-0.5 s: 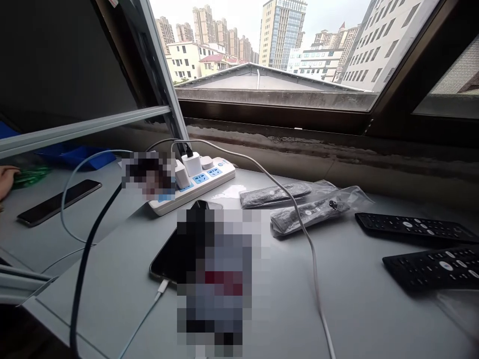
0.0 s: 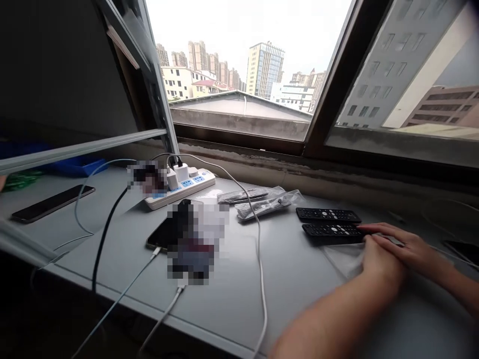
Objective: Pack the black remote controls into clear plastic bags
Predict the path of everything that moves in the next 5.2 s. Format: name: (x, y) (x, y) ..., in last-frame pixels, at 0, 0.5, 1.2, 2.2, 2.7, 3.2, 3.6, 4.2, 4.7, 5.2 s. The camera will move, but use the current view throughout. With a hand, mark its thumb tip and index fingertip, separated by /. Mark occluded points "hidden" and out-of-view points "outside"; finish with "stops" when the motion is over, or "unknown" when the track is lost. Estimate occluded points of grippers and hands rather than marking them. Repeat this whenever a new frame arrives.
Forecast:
black remote control: (335, 232) (364, 235) (368, 237) (405, 209) (425, 212) (405, 204) (425, 209) (422, 218) (427, 228) (440, 242)
clear plastic bag: (374, 264) (381, 236) (342, 233) (307, 229) (303, 225) (307, 221) (303, 224) (306, 220) (307, 220) (303, 226)
right hand: (373, 237)/(360, 231) (367, 238)/(362, 233) (373, 244)/(366, 232) (439, 230)/(428, 211) (459, 234)/(423, 222) (427, 229)/(403, 220) (468, 233)/(427, 225) (471, 217)/(445, 205) (472, 222)/(471, 220) (478, 228)/(478, 225)

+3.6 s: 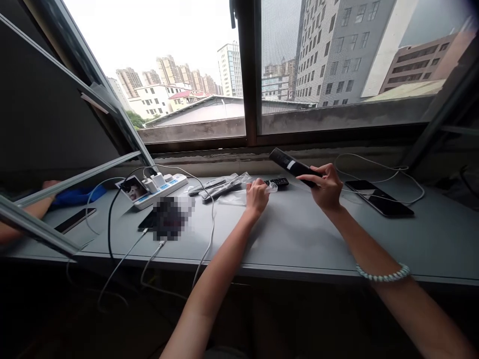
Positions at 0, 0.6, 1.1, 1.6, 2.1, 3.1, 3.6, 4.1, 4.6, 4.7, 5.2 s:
black remote control: (294, 168) (300, 173) (303, 178) (298, 184) (280, 189) (282, 175) (269, 187) (263, 201) (256, 199) stops
clear plastic bag: (243, 196) (246, 193) (243, 193) (241, 198) (235, 204) (255, 189) (259, 190) (257, 201) (252, 200) (252, 201) (257, 195)
left hand: (267, 189)/(269, 194) (272, 192)/(269, 188) (273, 190)/(271, 182) (278, 198)/(277, 192) (285, 197)/(277, 188) (273, 186)/(266, 174) (275, 193)/(271, 184) (288, 203)/(279, 194) (283, 201)/(274, 190) (281, 201)/(274, 189) (281, 194)/(273, 179)
right hand: (314, 175)/(299, 176) (314, 166)/(314, 162) (319, 169)/(322, 168) (310, 171)/(315, 169) (286, 183)/(291, 180) (305, 163)/(288, 171) (287, 186)/(283, 184) (282, 190)/(284, 194) (281, 187)/(280, 192) (282, 188)/(280, 191) (288, 182)/(286, 184)

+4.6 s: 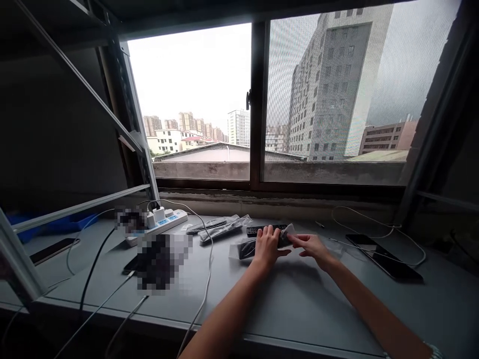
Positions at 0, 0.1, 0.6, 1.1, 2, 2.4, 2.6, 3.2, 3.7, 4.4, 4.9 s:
black remote control: (262, 245) (262, 246) (260, 243) (237, 246) (231, 250) (231, 248) (229, 249) (228, 246) (232, 247) stops
black remote control: (263, 230) (263, 230) (263, 230) (263, 230) (277, 234) (276, 232) (275, 232) (278, 233) (281, 237) (294, 228) (310, 221)
clear plastic bag: (258, 246) (258, 247) (263, 241) (238, 244) (233, 249) (233, 247) (232, 248) (231, 245) stops
clear plastic bag: (334, 248) (334, 248) (334, 248) (334, 248) (334, 248) (334, 248) (334, 248) (334, 248) (334, 248) (334, 248) (294, 241)
left hand: (289, 251)/(279, 236) (287, 250)/(280, 235) (287, 242)/(278, 225) (260, 231)/(259, 225) (263, 233)/(251, 226) (259, 223)/(252, 221) (255, 225)/(247, 222) (259, 230)/(249, 229) (262, 236)/(257, 232) (280, 238)/(283, 242) (289, 252)/(290, 251)
right hand: (288, 235)/(286, 240) (288, 236)/(286, 239) (293, 230)/(291, 231) (290, 242)/(286, 230) (285, 237)/(283, 235) (286, 243)/(278, 233) (283, 243)/(279, 238) (286, 244)/(287, 231) (285, 247)/(286, 238) (294, 233)/(298, 236) (306, 221)/(305, 231)

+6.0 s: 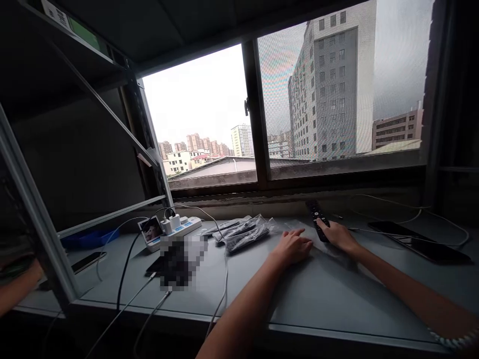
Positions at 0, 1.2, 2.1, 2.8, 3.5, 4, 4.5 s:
black remote control: (319, 219) (307, 210) (301, 209) (315, 202) (319, 216) (318, 218) (307, 230)
clear plastic bag: (308, 239) (289, 228) (264, 227) (259, 231) (255, 234) stops
left hand: (312, 244)/(312, 243) (286, 229)/(289, 230) (288, 227)/(293, 230) (287, 227)/(284, 221) (289, 228)/(286, 217) (297, 236)/(293, 231) (294, 236)/(291, 230)
right hand: (318, 219)/(320, 230) (309, 219)/(310, 213) (317, 214)/(302, 214) (328, 207)/(322, 199) (339, 201)/(335, 197) (331, 204)/(332, 202) (311, 221)/(307, 221)

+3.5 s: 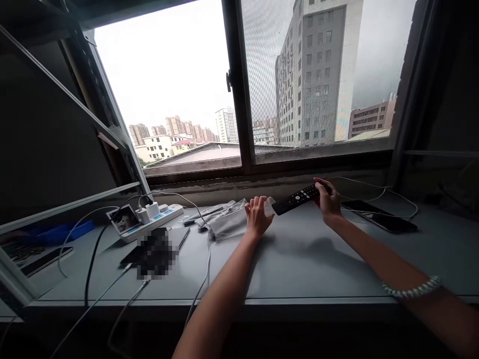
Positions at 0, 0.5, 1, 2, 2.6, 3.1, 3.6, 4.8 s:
black remote control: (298, 198) (297, 201) (286, 212) (289, 202) (279, 201) (266, 217) (263, 220) (262, 227)
clear plastic bag: (225, 225) (225, 225) (225, 225) (225, 225) (225, 225) (225, 225) (225, 225) (234, 220)
clear plastic bag: (238, 219) (237, 223) (237, 223) (256, 210) (265, 208) (266, 217) (267, 218) (267, 225)
black remote in clear plastic bag: (215, 218) (215, 218) (215, 218) (215, 218) (215, 218) (215, 218) (215, 218) (224, 215)
left hand: (270, 212)/(268, 201) (278, 219)/(274, 214) (275, 219)/(272, 213) (275, 212)/(271, 200) (277, 212)/(275, 199) (288, 219)/(282, 205) (291, 220)/(285, 208) (234, 211)/(218, 207)
right hand: (317, 184)/(314, 181) (310, 187)/(310, 185) (290, 203)/(287, 204) (308, 185)/(294, 192) (301, 192)/(292, 193) unknown

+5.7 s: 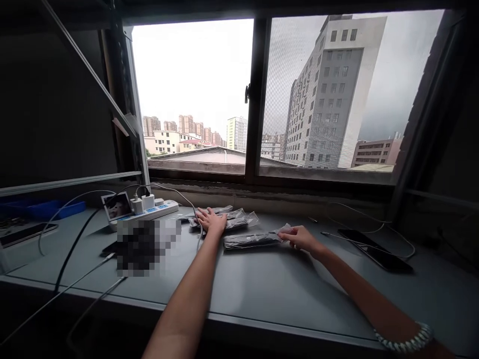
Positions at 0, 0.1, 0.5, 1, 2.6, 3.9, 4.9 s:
black remote control: (252, 240) (251, 240) (252, 241) (251, 241) (264, 244) (265, 241) (267, 241)
clear plastic bag: (257, 239) (256, 239) (256, 239) (255, 239) (266, 243) (268, 240) (270, 240)
black remote in clear plastic bag: (225, 218) (225, 218) (231, 221) (236, 220) (266, 231) stops
black remote in clear plastic bag: (202, 214) (203, 216) (212, 213) (223, 213) (263, 221) stops
left hand: (223, 213)/(206, 210) (225, 214)/(207, 211) (236, 217)/(219, 213) (231, 213)/(217, 210) (260, 221)/(244, 215) (255, 223)/(236, 216) (259, 220)/(240, 215)
right hand: (276, 235)/(279, 240) (276, 235)/(279, 241) (277, 236)/(278, 238) (280, 235)/(277, 228) (274, 250)/(269, 237) (276, 247)/(272, 231) (278, 247)/(275, 226)

